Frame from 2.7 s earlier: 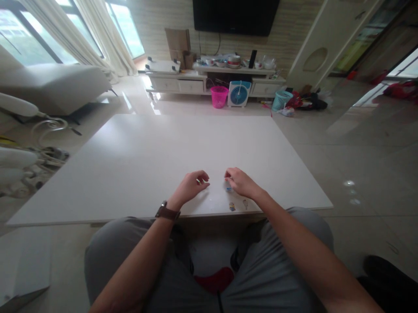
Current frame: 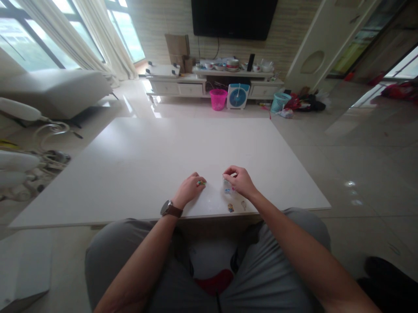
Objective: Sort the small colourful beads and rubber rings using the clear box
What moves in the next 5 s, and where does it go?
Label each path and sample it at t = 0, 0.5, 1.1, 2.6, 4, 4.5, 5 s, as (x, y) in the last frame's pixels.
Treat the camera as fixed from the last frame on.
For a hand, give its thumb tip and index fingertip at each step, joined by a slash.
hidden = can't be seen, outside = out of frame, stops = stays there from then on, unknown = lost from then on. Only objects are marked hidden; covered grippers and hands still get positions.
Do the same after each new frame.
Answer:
small blue bead: hidden hidden hidden (216, 185) (201, 183) stops
left hand: (203, 185)/(207, 184) (200, 185)/(206, 184) (200, 184)/(206, 182) (219, 190)/(216, 187) (200, 187)/(205, 183) (202, 184)/(205, 183) (200, 183)/(203, 178)
right hand: (224, 175)/(224, 177) (224, 175)/(224, 178) (229, 174)/(228, 176) (218, 184)/(218, 186) (228, 175)/(227, 176) stops

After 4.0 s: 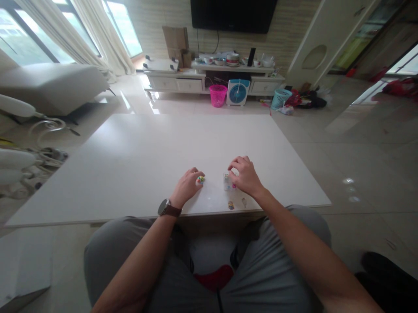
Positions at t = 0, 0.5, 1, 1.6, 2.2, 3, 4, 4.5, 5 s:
small light blue bead: hidden hidden hidden hidden (227, 177) (206, 181) (193, 178) stops
left hand: (200, 184)/(205, 181) (202, 181)/(205, 181) (200, 180)/(203, 176) (200, 178)/(201, 173) (198, 180)/(204, 175) (206, 183)/(208, 182) (190, 181)/(194, 178) stops
right hand: (229, 173)/(227, 174) (231, 171)/(230, 173) (230, 172)/(229, 175) (231, 182)/(230, 185) (231, 182)/(230, 187) (218, 183)/(216, 182) stops

